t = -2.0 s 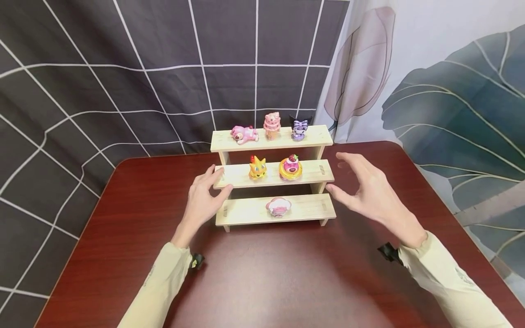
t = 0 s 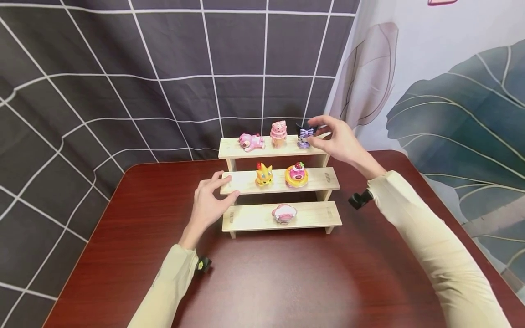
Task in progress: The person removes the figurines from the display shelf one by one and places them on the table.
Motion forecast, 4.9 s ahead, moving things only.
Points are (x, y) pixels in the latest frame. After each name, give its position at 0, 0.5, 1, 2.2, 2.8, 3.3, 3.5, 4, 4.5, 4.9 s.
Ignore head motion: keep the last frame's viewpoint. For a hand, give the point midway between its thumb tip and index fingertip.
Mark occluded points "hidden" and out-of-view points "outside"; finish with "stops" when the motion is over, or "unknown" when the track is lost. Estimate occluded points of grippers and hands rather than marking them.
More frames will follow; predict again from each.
black and purple figurine: (306, 136) (306, 136) (306, 137) (302, 159) (292, 184) (283, 201) (279, 208) (267, 225) (259, 237) (252, 247)
right hand: (313, 131) (310, 133) (309, 134) (306, 158) (295, 182) (285, 199) (281, 206) (270, 225) (262, 238) (256, 248)

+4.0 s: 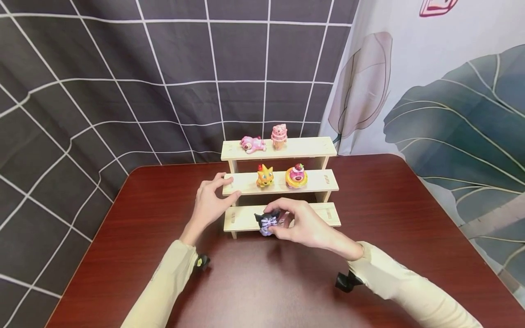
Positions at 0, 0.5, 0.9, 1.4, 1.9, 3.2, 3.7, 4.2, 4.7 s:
black and purple figurine: (268, 223) (260, 235) (253, 245) (246, 253) (240, 259) (226, 266) stops
right hand: (271, 224) (263, 237) (257, 247) (250, 254) (243, 261) (230, 268) stops

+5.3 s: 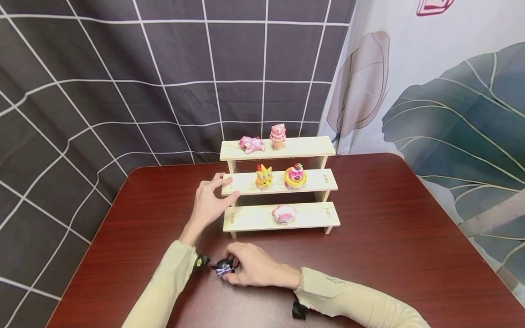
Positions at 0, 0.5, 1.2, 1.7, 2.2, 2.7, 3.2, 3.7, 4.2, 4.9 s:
right hand: (226, 271) (226, 271) (233, 269) (248, 253) (268, 227) (287, 193) (298, 155) (294, 139) (293, 134) (287, 133)

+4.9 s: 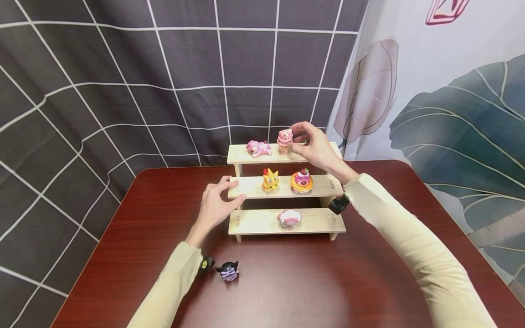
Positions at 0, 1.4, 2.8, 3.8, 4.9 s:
pink ice cream cone figurine: (285, 140) (286, 140) (288, 144) (287, 155) (278, 178)
right hand: (294, 138) (289, 139) (291, 144) (290, 155) (281, 179)

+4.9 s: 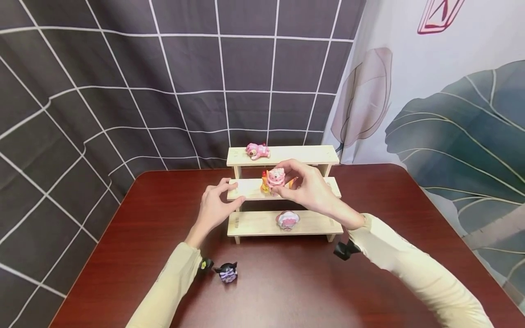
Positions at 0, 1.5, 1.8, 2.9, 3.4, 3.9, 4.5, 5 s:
pink ice cream cone figurine: (276, 179) (269, 209) (267, 216) (262, 240) (260, 250) (256, 257) (253, 260) (251, 261)
right hand: (279, 181) (271, 211) (269, 218) (264, 242) (261, 254) (257, 260) (254, 263) (252, 264)

